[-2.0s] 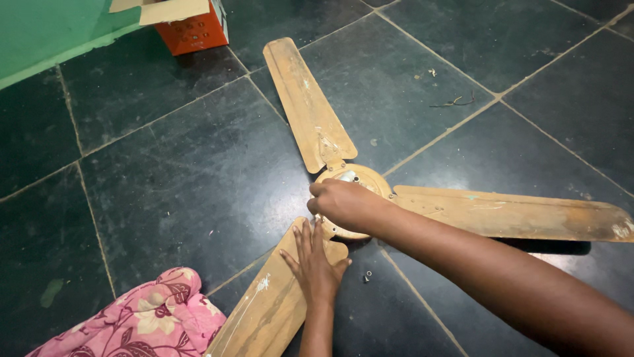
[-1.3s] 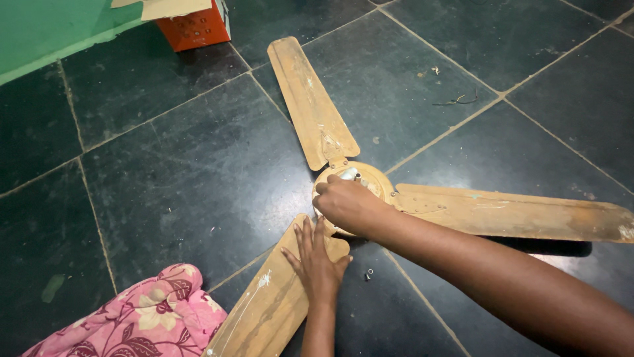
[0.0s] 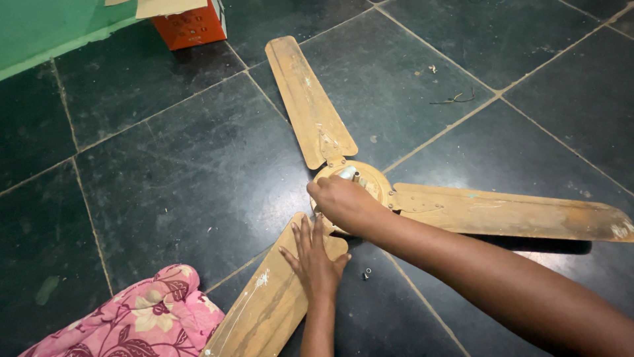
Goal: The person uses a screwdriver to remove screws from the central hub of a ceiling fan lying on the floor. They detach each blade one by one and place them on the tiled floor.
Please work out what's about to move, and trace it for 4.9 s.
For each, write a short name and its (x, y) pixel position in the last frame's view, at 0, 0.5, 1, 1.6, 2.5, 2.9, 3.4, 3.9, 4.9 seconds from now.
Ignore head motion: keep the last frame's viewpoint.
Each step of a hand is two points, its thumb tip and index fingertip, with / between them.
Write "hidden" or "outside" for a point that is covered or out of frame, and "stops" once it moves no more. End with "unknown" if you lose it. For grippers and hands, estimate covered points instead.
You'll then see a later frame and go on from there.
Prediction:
left hand: (349, 260)/(318, 213) (348, 261)/(317, 214) (348, 261)/(317, 213) (349, 260)/(316, 214) (348, 259)/(317, 212) (349, 260)/(319, 216) (349, 259)/(318, 212) (350, 259)/(318, 212) (318, 215)/(316, 199)
right hand: (317, 204)/(318, 194) (327, 204)/(326, 205) (315, 189)/(334, 189) (326, 204)/(327, 203) (329, 200)/(332, 197) (327, 214)/(327, 212) (329, 203)/(334, 197) (330, 203)/(330, 202) (397, 204)/(390, 194)

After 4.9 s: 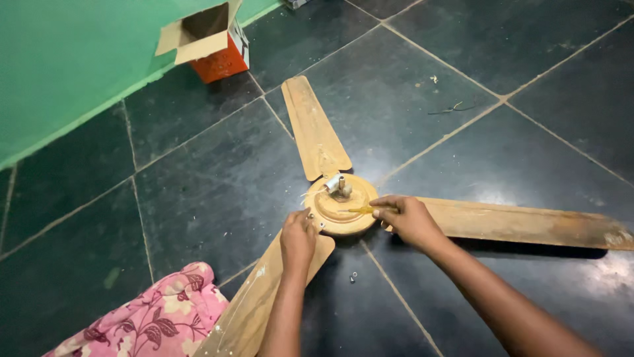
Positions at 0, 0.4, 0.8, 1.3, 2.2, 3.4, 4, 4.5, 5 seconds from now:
yellow-handled screwdriver: (362, 210) (376, 206) (370, 209) (368, 211) (368, 212) (376, 210) (380, 213) (391, 212) (405, 220)
left hand: (310, 224)/(308, 209) (308, 219)/(307, 213) (317, 217)/(312, 215) (316, 215)/(313, 218) (319, 221)/(310, 216) (315, 217)/(307, 220) (318, 213)/(305, 218) (335, 218)/(333, 229) (343, 272)/(337, 275)
right hand: (376, 213)/(372, 204) (390, 210)/(386, 201) (383, 211)/(380, 202) (380, 214)/(376, 205) (381, 214)/(377, 206) (387, 213)/(384, 204) (392, 216)/(388, 207) (403, 217)/(400, 208) (418, 224)/(414, 215)

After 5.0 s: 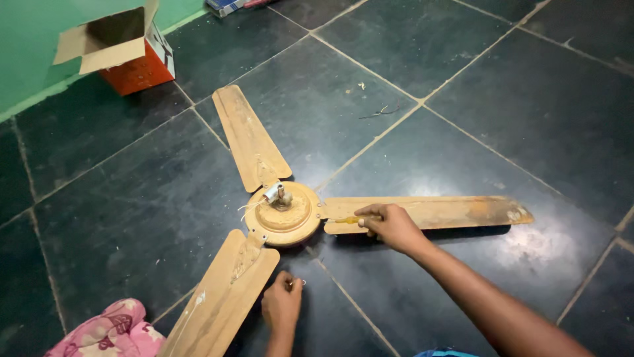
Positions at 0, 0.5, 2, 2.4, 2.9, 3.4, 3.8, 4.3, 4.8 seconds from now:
tan fan blade with white paint splatters: (218, 303) (218, 303) (183, 259) (180, 269) (158, 274) stops
yellow-handled screwdriver: (350, 220) (348, 226) (328, 220) (335, 216) (349, 212) (352, 210) (357, 207) (362, 206) (357, 206)
small metal screws and washers: (302, 284) (302, 284) (302, 284) (302, 284) (302, 284) (316, 280) (296, 283) (271, 287) (245, 290)
left hand: (296, 280)/(290, 284) (303, 269)/(296, 272) (235, 281)/(231, 276) (220, 291)/(212, 285) (206, 304)/(167, 300) (319, 281)/(318, 272) (263, 294)/(267, 280) (248, 255)/(239, 249) (269, 241)/(267, 240)
right hand: (361, 222)/(358, 214) (360, 228)/(356, 220) (345, 219)/(341, 224) (353, 216)/(347, 219) (367, 213)/(359, 213) (371, 211)/(363, 211) (376, 209)/(366, 209) stops

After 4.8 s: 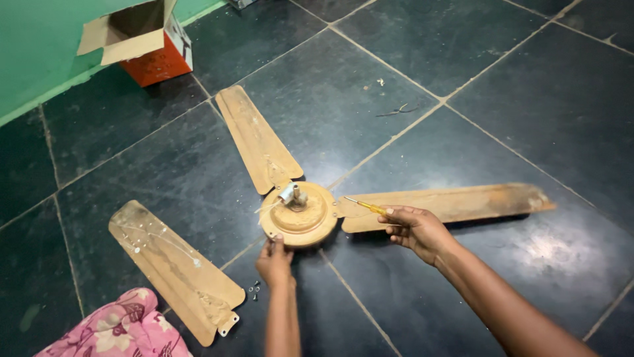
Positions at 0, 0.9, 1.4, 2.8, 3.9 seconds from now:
tan ceiling fan with round motor hub: (298, 213) (324, 216) (325, 216) (322, 216) (327, 214)
yellow-handled screwdriver: (371, 207) (361, 229) (344, 236) hidden hidden
left hand: (280, 237)/(277, 235) (318, 264)/(303, 256) (332, 265)/(322, 248) (309, 257)/(326, 246) (308, 259)/(331, 248)
right hand: (392, 211)/(384, 212) (365, 233)/(364, 225) (353, 237)/(350, 228) (347, 229)/(348, 225) (333, 250)/(336, 244)

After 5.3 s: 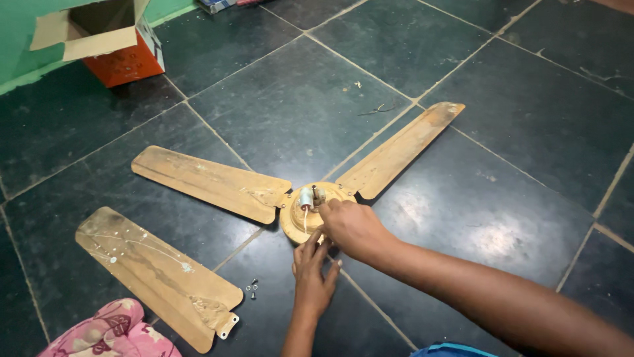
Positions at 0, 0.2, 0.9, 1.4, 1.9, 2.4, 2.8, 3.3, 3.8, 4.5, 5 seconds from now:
tan ceiling fan with round motor hub: (317, 212) (318, 212) (320, 211) (320, 212) (319, 211) (319, 212) (319, 212) (320, 212) (321, 211) (337, 212) (337, 212)
left hand: (339, 265)/(331, 239) (333, 261)/(331, 241) (335, 262)/(327, 235) (335, 259)/(327, 235) (338, 260)/(329, 236) (339, 261)/(329, 233) (342, 261)/(334, 234) (342, 259)/(331, 232) (318, 243)/(307, 224) (314, 228)/(306, 218) (322, 235)/(318, 209)
right hand: (325, 228)/(330, 217) (331, 226)/(320, 215) (323, 232)/(327, 217) (328, 235)/(319, 230) (323, 232)/(321, 220) (323, 231)/(316, 213) (331, 236)/(321, 229) (321, 225)/(328, 217) (326, 227)/(315, 225) (312, 225)/(316, 212) (326, 230)/(318, 223)

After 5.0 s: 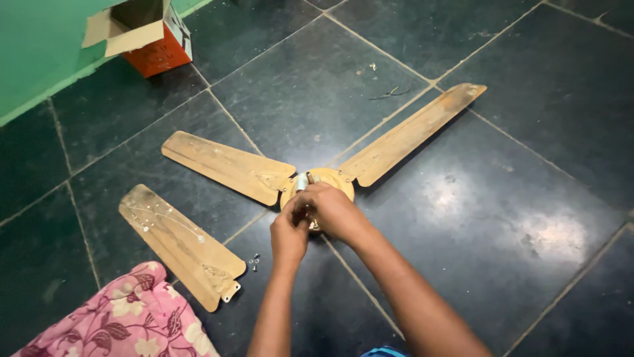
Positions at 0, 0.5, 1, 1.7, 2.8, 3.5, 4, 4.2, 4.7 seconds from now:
left hand: (309, 219)/(305, 194) (308, 216)/(303, 199) (304, 216)/(300, 196) (309, 217)/(301, 195) (311, 216)/(303, 200) (314, 229)/(309, 215) (318, 231)/(313, 226) (315, 230)/(313, 224) (308, 228)/(304, 224)
right hand: (306, 215)/(299, 208) (304, 209)/(305, 200) (302, 217)/(298, 202) (306, 213)/(297, 207) (309, 209)/(305, 201) (313, 205)/(305, 195) (315, 211)/(304, 202) (320, 203)/(306, 195) (330, 192)/(324, 180)

